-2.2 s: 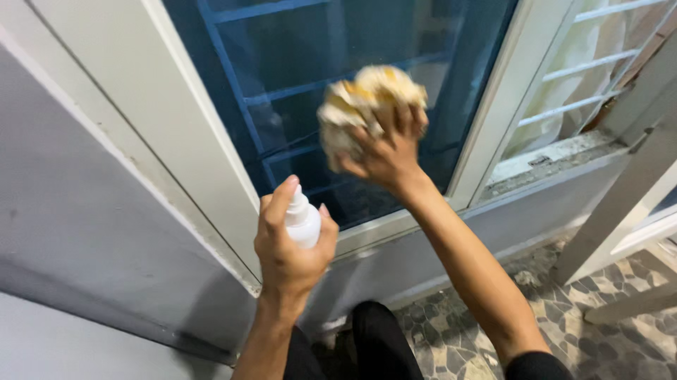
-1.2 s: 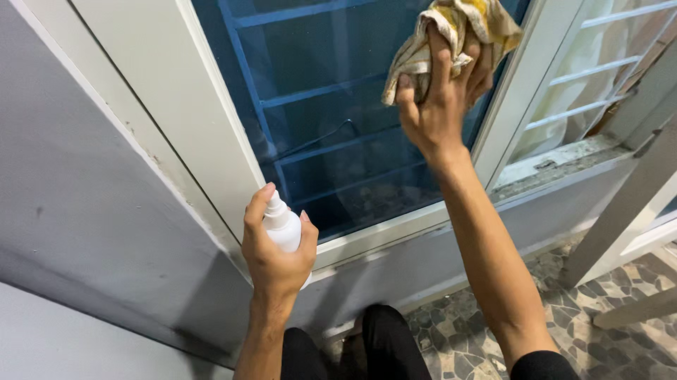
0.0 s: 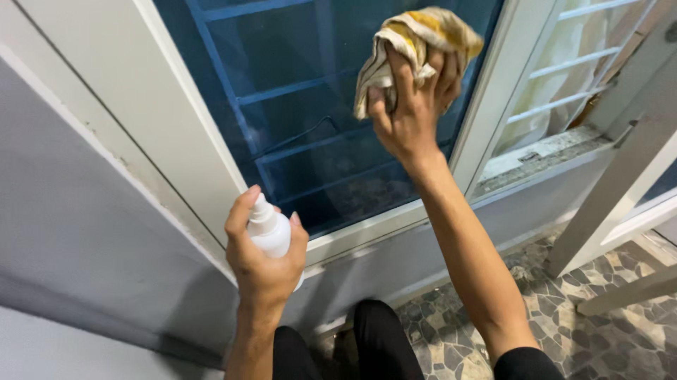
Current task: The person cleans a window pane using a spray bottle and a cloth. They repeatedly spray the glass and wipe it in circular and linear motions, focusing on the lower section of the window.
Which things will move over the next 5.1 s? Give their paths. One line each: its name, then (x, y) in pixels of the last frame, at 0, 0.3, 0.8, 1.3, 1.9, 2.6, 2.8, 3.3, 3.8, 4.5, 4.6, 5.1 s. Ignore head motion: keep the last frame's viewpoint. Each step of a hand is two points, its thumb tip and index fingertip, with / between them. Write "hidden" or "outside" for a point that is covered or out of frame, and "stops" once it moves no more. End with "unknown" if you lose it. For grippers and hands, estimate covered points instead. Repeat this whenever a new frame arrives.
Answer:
white spray bottle: (271, 232) (267, 235) (275, 242) (261, 249) (255, 254) (234, 279) (244, 264) (255, 260) (270, 224) (276, 236) (278, 230) (269, 239)
yellow and white cloth: (418, 53) (436, 77) (336, 75) (315, 96) (289, 105) (403, 27) (323, 135) (345, 123) (395, 97) (413, 104) (374, 135) (421, 101)
left hand: (299, 218)/(254, 193) (297, 220)/(250, 194) (304, 226)/(253, 201) (290, 232)/(239, 210) (283, 238)/(235, 212) (264, 258)/(209, 238) (274, 249)/(224, 227) (286, 248)/(237, 221) (294, 210)/(255, 182) (299, 222)/(261, 194) (304, 217)/(262, 191) (297, 226)/(253, 199)
right hand: (369, 105)/(383, 68) (401, 102)/(410, 71) (329, 118)/(338, 104) (300, 129)/(312, 74) (260, 148)/(254, 116) (358, 58)/(388, 23) (317, 163)/(326, 139) (387, 77)/(385, 59) (352, 132)/(363, 106) (364, 145)/(372, 122) (352, 164)/(356, 144) (377, 130)/(402, 93)

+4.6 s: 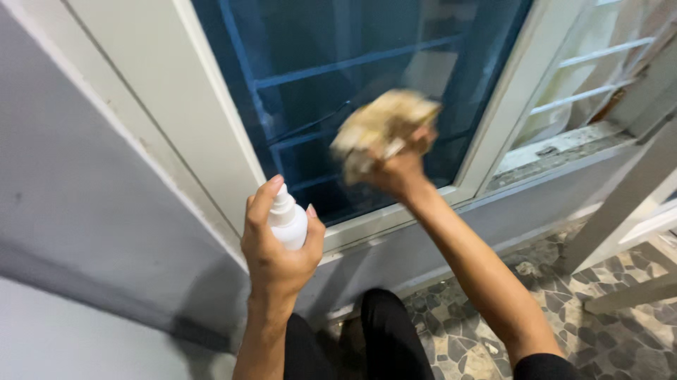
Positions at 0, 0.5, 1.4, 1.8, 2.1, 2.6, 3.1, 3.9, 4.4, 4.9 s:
white spray bottle: (288, 223) (278, 231) (277, 234) (277, 230) (291, 222) (288, 224) (284, 230) (263, 241) (275, 240) (266, 251)
yellow and white cloth: (384, 130) (434, 96) (450, 64) (446, 62) (436, 71) (430, 74) (434, 69) (356, 118) (454, 23) (330, 163)
left hand: (313, 211)/(274, 183) (305, 219)/(264, 191) (301, 221)/(261, 195) (303, 217)/(262, 189) (316, 210)/(280, 179) (313, 212)/(276, 182) (309, 219)/(272, 188) (292, 227)/(245, 201) (303, 227)/(259, 198) (297, 236)/(248, 209)
right hand: (361, 158)/(365, 138) (388, 124)/(415, 88) (371, 107)/(438, 62) (370, 101)/(436, 50) (361, 112)/(421, 61) (365, 113)/(421, 62) (370, 107)/(427, 53) (350, 124)/(388, 64) (392, 59)/(452, 3) (325, 206)/(318, 185)

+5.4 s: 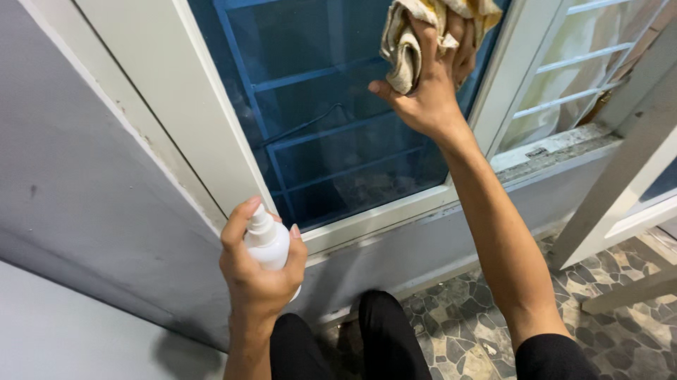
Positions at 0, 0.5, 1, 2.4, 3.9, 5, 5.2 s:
white spray bottle: (268, 243) (303, 222) (295, 189) (315, 159) (283, 224) (293, 227) (288, 236)
yellow and white cloth: (438, 32) (364, 138) (407, 101) (411, 48) (389, 137) (389, 92) (388, 157)
left hand: (297, 230)/(253, 202) (327, 210)/(299, 178) (313, 172)/(287, 139) (330, 149)/(308, 107) (307, 211)/(274, 180) (316, 216)/(283, 185) (309, 225)/(279, 195)
right hand: (371, 88)/(412, 20) (354, 188)/(348, 150) (378, 126)/(390, 101) (379, 94)/(395, 57) (367, 152)/(371, 141) (364, 142)/(366, 117) (373, 189)/(370, 161)

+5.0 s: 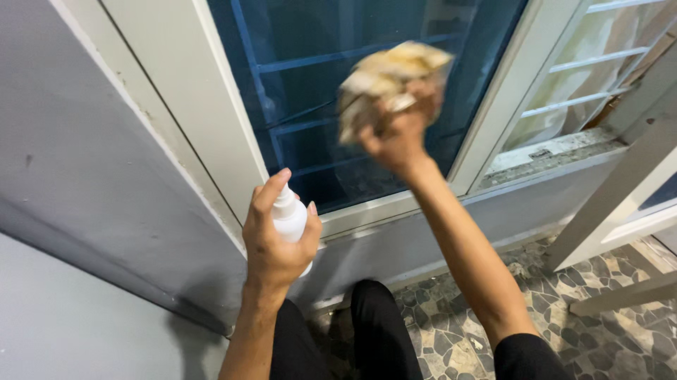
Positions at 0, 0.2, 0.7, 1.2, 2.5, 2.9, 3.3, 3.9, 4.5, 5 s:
white spray bottle: (290, 217) (284, 226) (295, 243) (296, 248) (282, 248) (291, 247) (297, 215) (369, 197) (386, 199) (318, 232)
yellow and white cloth: (394, 84) (388, 151) (419, 135) (404, 125) (364, 145) (366, 140) (388, 183) (399, 181) (411, 178) (344, 148)
left hand: (314, 207)/(282, 174) (306, 216)/(277, 184) (313, 234)/(289, 204) (316, 238)/(292, 208) (304, 236)/(273, 210) (310, 236)/(284, 210) (312, 201)/(289, 182) (383, 189)/(369, 161) (398, 196)/(393, 164) (331, 221)/(315, 195)
right hand: (365, 134)/(369, 108) (371, 182)/(370, 153) (394, 148)/(414, 122) (374, 146)/(388, 128) (339, 171)/(352, 150) (339, 172)/(353, 146) (365, 201)/(385, 173) (357, 205)/(367, 177) (369, 204)/(383, 177) (325, 176)/(337, 144)

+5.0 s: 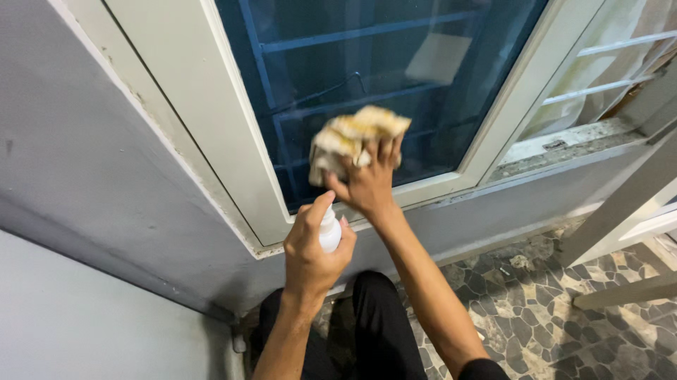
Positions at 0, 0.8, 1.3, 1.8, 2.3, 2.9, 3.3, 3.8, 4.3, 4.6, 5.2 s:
white spray bottle: (329, 232) (316, 249) (302, 262) (307, 263) (291, 270) (300, 265) (282, 265) (302, 272) (321, 283) stops
yellow and white cloth: (358, 139) (385, 111) (329, 129) (316, 165) (330, 178) (366, 149) (377, 148) (359, 162) (359, 169) (323, 140) (365, 164)
left hand: (343, 220)/(327, 194) (334, 236)/(311, 212) (322, 247)/(293, 226) (326, 250)/(304, 227) (312, 255)/(283, 233) (320, 251)/(292, 229) (301, 253)/(271, 230) (325, 261)/(296, 236) (342, 271)/(322, 243) (341, 272)/(322, 246) (341, 274)/(318, 247)
right hand: (336, 169)/(350, 136) (345, 152)/(362, 120) (313, 177)/(317, 147) (295, 201)/(301, 178) (303, 209)/(311, 188) (333, 168)/(350, 148) (349, 167)/(370, 141) (332, 187)/(346, 158) (332, 191)/(343, 166) (293, 185)/(300, 158) (328, 194)/(341, 159)

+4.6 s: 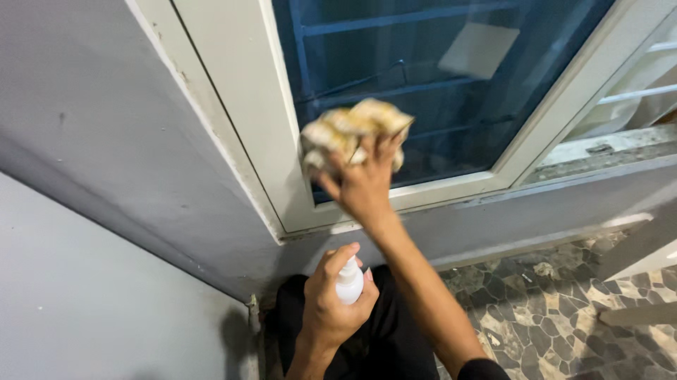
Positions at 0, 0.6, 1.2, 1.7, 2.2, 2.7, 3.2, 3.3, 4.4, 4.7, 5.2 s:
white spray bottle: (349, 282) (347, 283) (342, 285) (351, 283) (350, 291) (349, 296) (355, 301) (359, 285) (366, 230) (363, 223) (377, 208)
yellow and white cloth: (355, 135) (395, 162) (479, 140) (480, 140) (468, 139) (478, 150) (478, 145) (457, 131) (435, 229) (439, 186) (442, 178)
left hand: (370, 271)/(354, 245) (370, 273)/(351, 245) (364, 274)/(344, 245) (374, 275)/(353, 244) (373, 279)/(353, 252) (372, 282)/(349, 255) (379, 288)/(358, 262) (381, 273)/(363, 246) (371, 221)/(367, 201) (368, 218)/(365, 194) (381, 204)/(375, 180)
right hand: (322, 178)/(332, 152) (355, 190)/(370, 155) (445, 146)/(472, 120) (443, 146)/(476, 120) (428, 158)/(448, 125) (450, 157)/(475, 129) (437, 155)/(454, 133) (428, 151)/(444, 130) (413, 243)/(420, 227) (419, 198)/(434, 177) (425, 191)/(439, 169)

